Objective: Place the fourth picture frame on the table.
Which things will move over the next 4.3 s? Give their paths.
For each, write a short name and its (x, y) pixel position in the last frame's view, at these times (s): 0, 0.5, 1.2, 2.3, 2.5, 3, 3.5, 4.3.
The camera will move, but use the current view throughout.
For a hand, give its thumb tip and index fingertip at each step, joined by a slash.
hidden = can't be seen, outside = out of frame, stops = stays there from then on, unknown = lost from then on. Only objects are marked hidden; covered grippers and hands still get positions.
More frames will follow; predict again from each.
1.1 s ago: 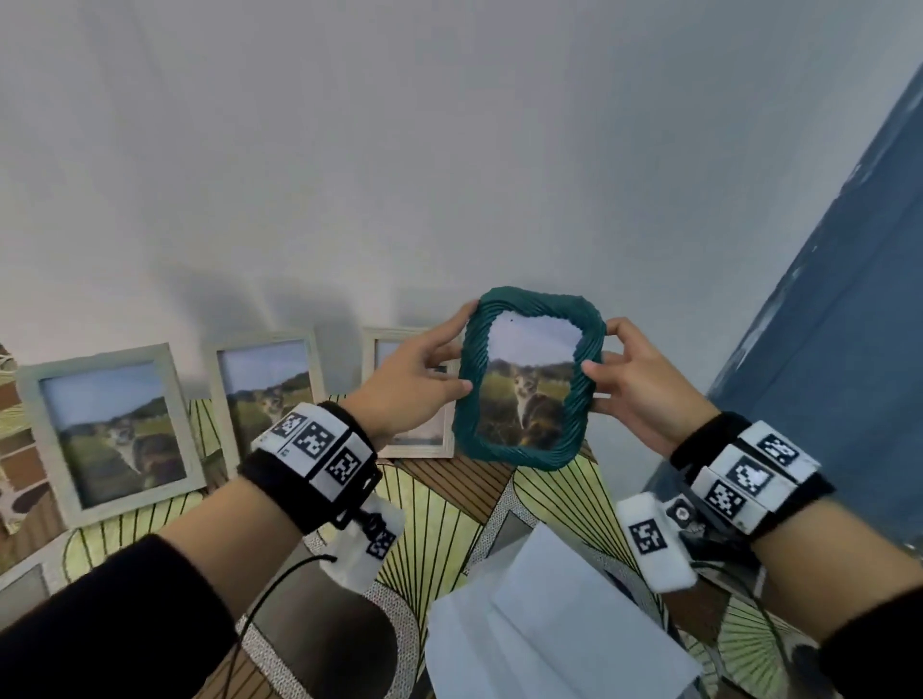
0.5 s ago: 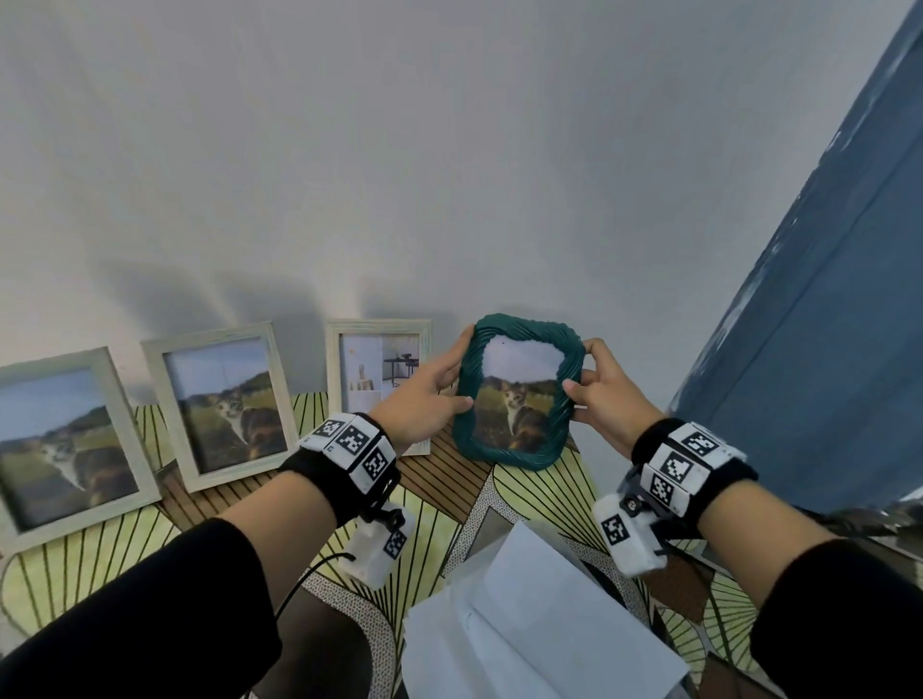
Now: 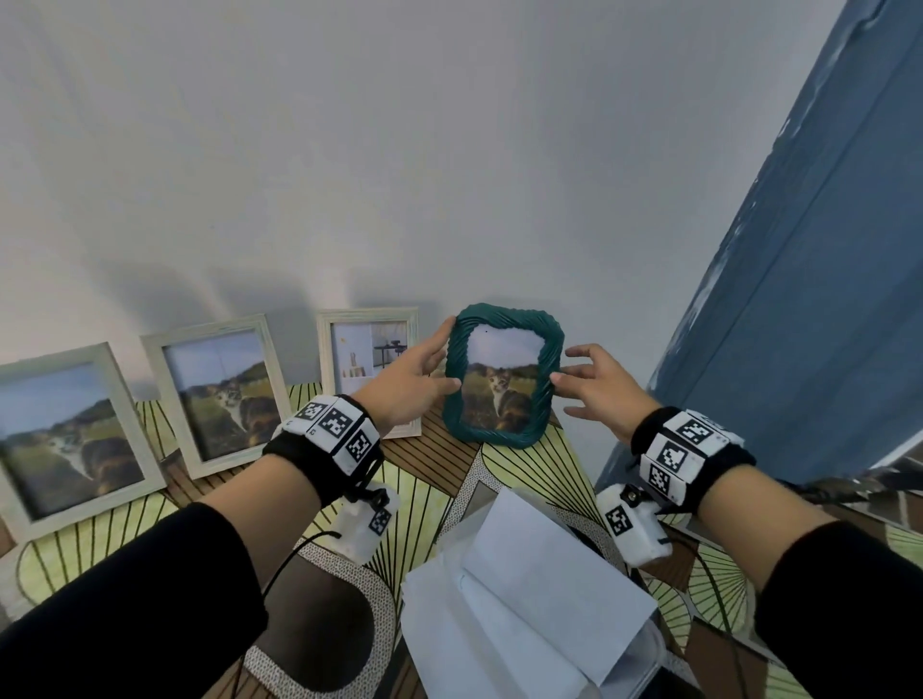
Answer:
small stack of white paper sheets: (469, 634) (469, 634) (479, 643) (479, 620) (434, 578) (345, 579) (325, 607) (331, 573)
single white paper sheet: (560, 581) (560, 581) (541, 581) (553, 582) (557, 588) (547, 619) (564, 625) (564, 625)
left hand: (459, 385)/(454, 315) (407, 505)/(426, 461) (442, 640)/(406, 572) (431, 633)/(414, 592) (388, 605)/(377, 536) (283, 618)/(295, 553) (247, 665)/(253, 611) (246, 661)/(254, 591)
right hand: (553, 374)/(560, 353) (569, 504)/(559, 476) (575, 629)/(565, 527) (618, 627)/(589, 538) (622, 632)/(590, 545) (553, 612)/(557, 535) (333, 638)/(340, 578) (359, 624)/(338, 562)

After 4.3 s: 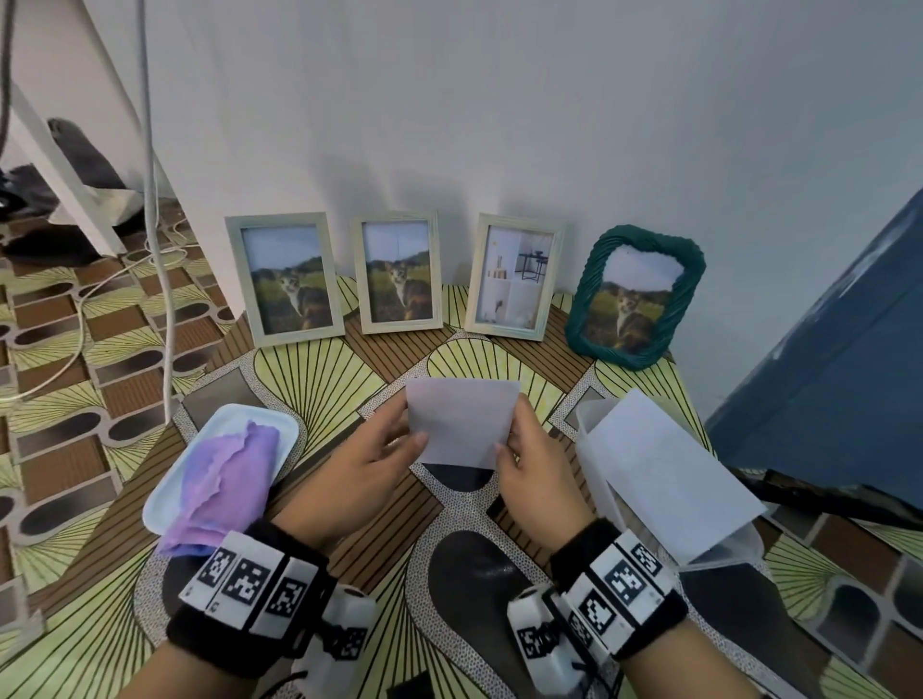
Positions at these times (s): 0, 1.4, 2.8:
small stack of white paper sheets: (461, 422) (666, 462) (646, 469)
left hand: (428, 432)/(442, 384) (617, 478)/(603, 393) (612, 468)/(587, 391)
right hand: (499, 440)/(490, 393) (723, 446)/(679, 390) (672, 460)/(666, 414)

